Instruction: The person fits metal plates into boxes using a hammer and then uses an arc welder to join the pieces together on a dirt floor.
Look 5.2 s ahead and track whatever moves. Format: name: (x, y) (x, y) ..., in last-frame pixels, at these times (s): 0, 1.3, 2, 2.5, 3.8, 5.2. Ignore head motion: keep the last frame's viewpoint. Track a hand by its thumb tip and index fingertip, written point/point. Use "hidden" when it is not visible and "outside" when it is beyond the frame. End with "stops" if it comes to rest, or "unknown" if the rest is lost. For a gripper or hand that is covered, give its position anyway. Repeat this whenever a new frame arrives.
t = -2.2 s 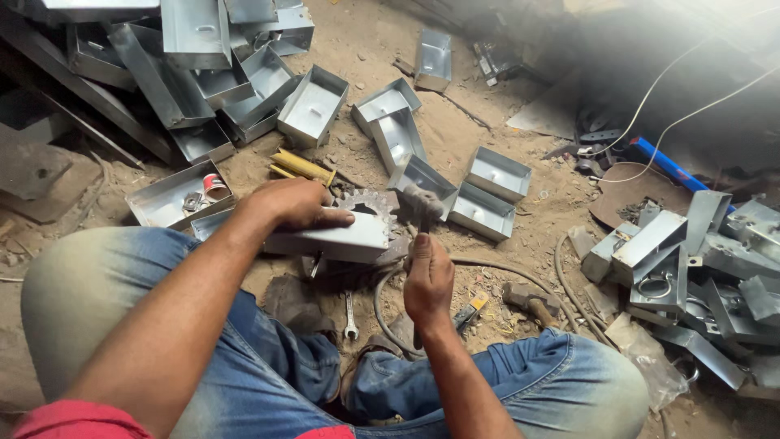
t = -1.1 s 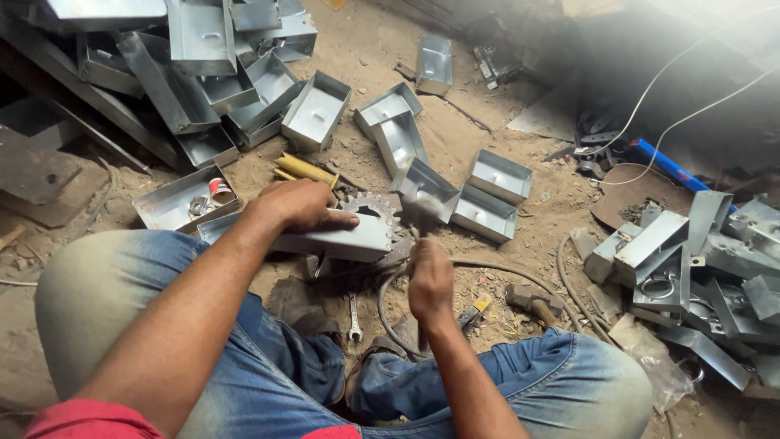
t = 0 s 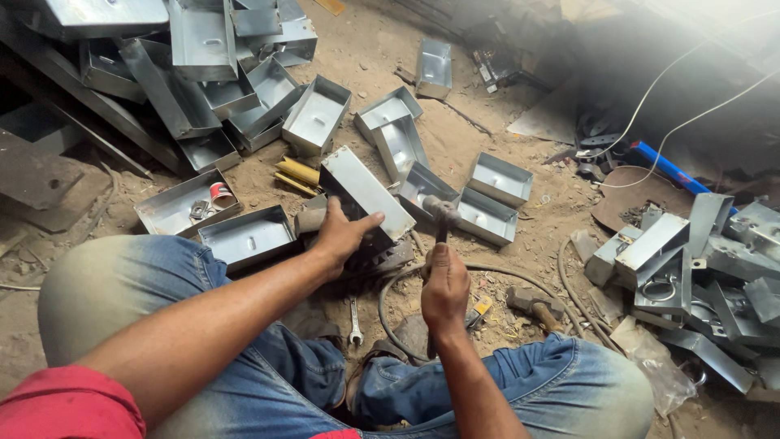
galvanized metal box with welded tab: (366, 201) (358, 207) (361, 208) (362, 220) (340, 224) (327, 230)
ball-peen hammer with metal handle: (439, 262) (425, 278) (434, 264) (415, 275) (407, 282) (409, 275)
left hand: (381, 216)/(352, 200) (384, 220)/(350, 222) (386, 224)/(347, 226) (383, 215)/(362, 228) (349, 221)/(308, 209) (342, 225)/(295, 217)
right hand: (445, 247)/(428, 272) (426, 262)/(416, 291) (437, 244)/(422, 270) (384, 252)/(411, 233) (408, 239)/(391, 254) (409, 255)/(396, 282)

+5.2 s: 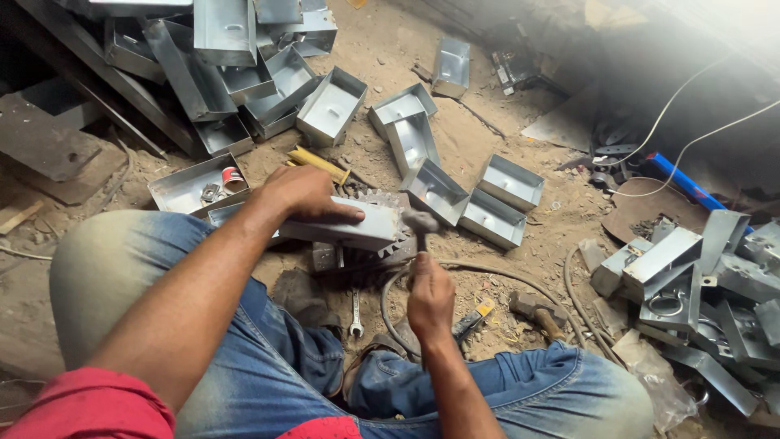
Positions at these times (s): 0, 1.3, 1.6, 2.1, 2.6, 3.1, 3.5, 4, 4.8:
galvanized metal box with welded tab: (345, 224) (348, 228) (347, 229) (345, 231) (345, 229) (346, 230) (350, 228) (397, 218) (362, 215)
ball-peen hammer with metal handle: (424, 274) (422, 261) (431, 257) (417, 273) (435, 275) (422, 271) (430, 295) (463, 294) (462, 282)
left hand: (361, 221)/(314, 210) (364, 224)/(317, 212) (364, 224)/(315, 216) (363, 228)/(318, 212) (364, 224)/(318, 215) (364, 227)/(321, 211) (367, 222)/(321, 211) (383, 208)/(366, 215) (372, 210)/(324, 208)
right hand: (425, 255)/(410, 281) (422, 241)/(411, 264) (431, 242)/(416, 265) (419, 255)/(411, 283) (437, 257)/(422, 286) (426, 249)/(415, 276) (434, 263)/(419, 291) (490, 265)/(466, 285) (482, 273)/(449, 281)

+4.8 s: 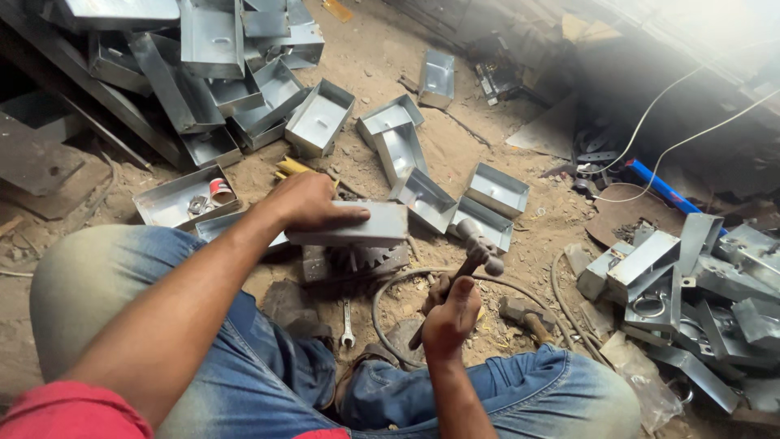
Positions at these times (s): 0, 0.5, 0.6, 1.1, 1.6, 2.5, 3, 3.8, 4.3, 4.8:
galvanized metal box with welded tab: (353, 224) (347, 229) (348, 228) (347, 229) (344, 230) (376, 217) (363, 223) (377, 212) (395, 210) (419, 240)
ball-peen hammer with metal handle: (453, 290) (412, 285) (424, 277) (413, 287) (417, 284) (428, 298) (423, 302) (395, 314) (375, 331) (375, 331)
left hand: (363, 219)/(316, 218) (365, 222)/(316, 216) (364, 221)/(317, 217) (364, 223)/(319, 214) (361, 226)/(318, 215) (365, 183)/(368, 215) (368, 207)/(351, 224) (371, 233)/(377, 222) (351, 178)/(390, 202) (351, 197)/(399, 224)
right hand: (473, 281)/(441, 289) (416, 261)/(404, 292) (435, 267)/(415, 291) (419, 265)/(407, 298) (418, 257)/(409, 285) (417, 262)/(412, 277) (411, 262)/(412, 279) (394, 296)/(391, 296) (388, 278)/(388, 276) (466, 279)/(438, 257)

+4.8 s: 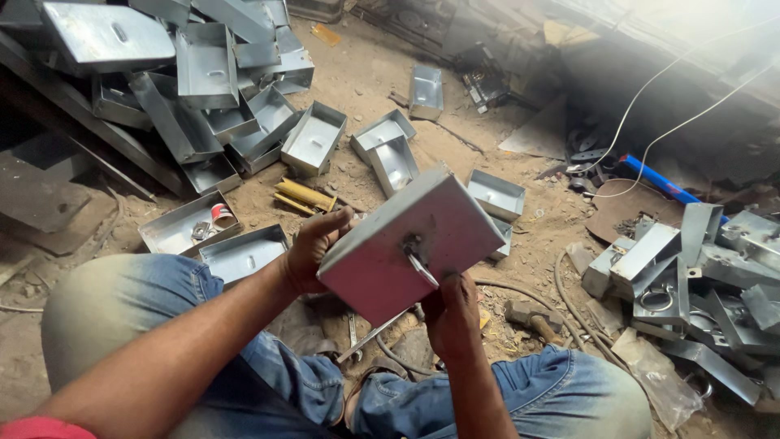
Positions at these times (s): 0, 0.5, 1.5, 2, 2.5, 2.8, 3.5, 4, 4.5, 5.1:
galvanized metal box with welded tab: (411, 245) (401, 251) (403, 246) (403, 255) (409, 256) (380, 251) (362, 242) (361, 244) (367, 241) (369, 240)
left hand: (341, 209)/(391, 231) (341, 203)/(385, 232) (351, 187)/(393, 232) (331, 198)/(386, 224) (392, 258)/(380, 243) (369, 250)/(361, 238) (341, 234)/(336, 238) (339, 236)/(327, 238) (343, 233)/(339, 238) (349, 230)/(328, 225)
right hand: (458, 279)/(432, 261) (443, 302)/(426, 278) (448, 270)/(430, 253) (435, 268)/(417, 260) (434, 270)/(413, 264) (411, 270)/(378, 271) (410, 273)/(377, 277) (408, 276)/(379, 281) stops

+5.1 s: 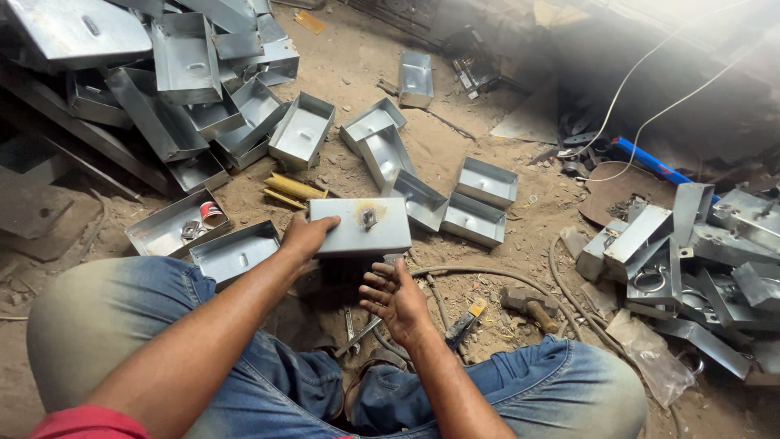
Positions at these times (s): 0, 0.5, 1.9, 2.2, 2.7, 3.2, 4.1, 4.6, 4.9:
yellow-tipped welding electrode holder: (463, 327) (463, 327) (462, 319) (464, 324) (467, 326) (469, 325) (467, 323) (477, 318) (496, 267)
left hand: (337, 217)/(316, 213) (314, 169)/(300, 155) (287, 152)/(291, 149) (292, 155)/(296, 151) (294, 154)/(298, 150) (295, 154)/(299, 150) (293, 154)/(298, 150) (294, 152)/(298, 149) (314, 165)/(315, 160)
right hand: (403, 261)/(374, 267) (422, 268)/(410, 285) (448, 316)/(469, 331) (449, 316)/(475, 333) (450, 318)/(474, 337) (451, 319)/(473, 337) (451, 320)/(470, 338) (460, 311)/(476, 329) (477, 264)/(488, 270)

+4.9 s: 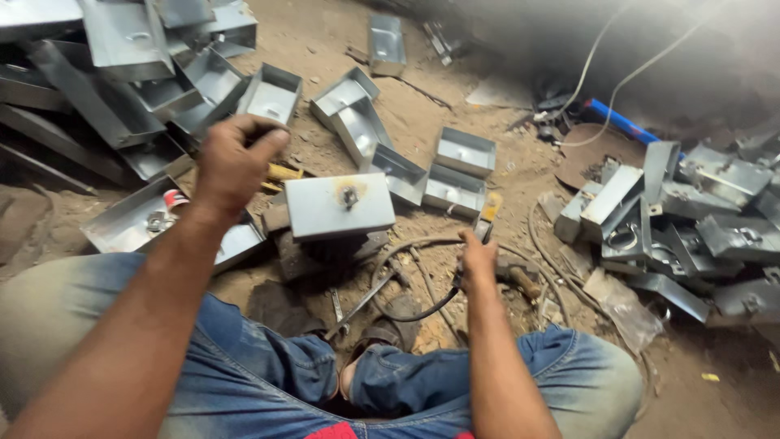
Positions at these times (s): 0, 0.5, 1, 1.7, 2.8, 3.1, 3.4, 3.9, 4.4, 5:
yellow-tipped welding electrode holder: (481, 233) (424, 240) (430, 240) (409, 241) (401, 238) (397, 235) (397, 234) (391, 236) stops
left hand: (287, 138)/(287, 132) (387, 220)/(379, 215) (337, 181)/(333, 186) (352, 219)/(356, 176) (230, 118)/(217, 99) (226, 116)/(213, 102) (225, 115)/(213, 102) (222, 119)/(209, 104) (216, 120)/(202, 106) (218, 125)/(204, 102)
right hand: (462, 231)/(473, 237) (398, 250)/(419, 236) (404, 249)/(419, 235) (386, 255)/(405, 230) (376, 251)/(398, 234) (369, 249)/(391, 230) (368, 250)/(392, 227) (365, 251)/(387, 229) (363, 251)/(384, 228) (365, 255)/(392, 225)

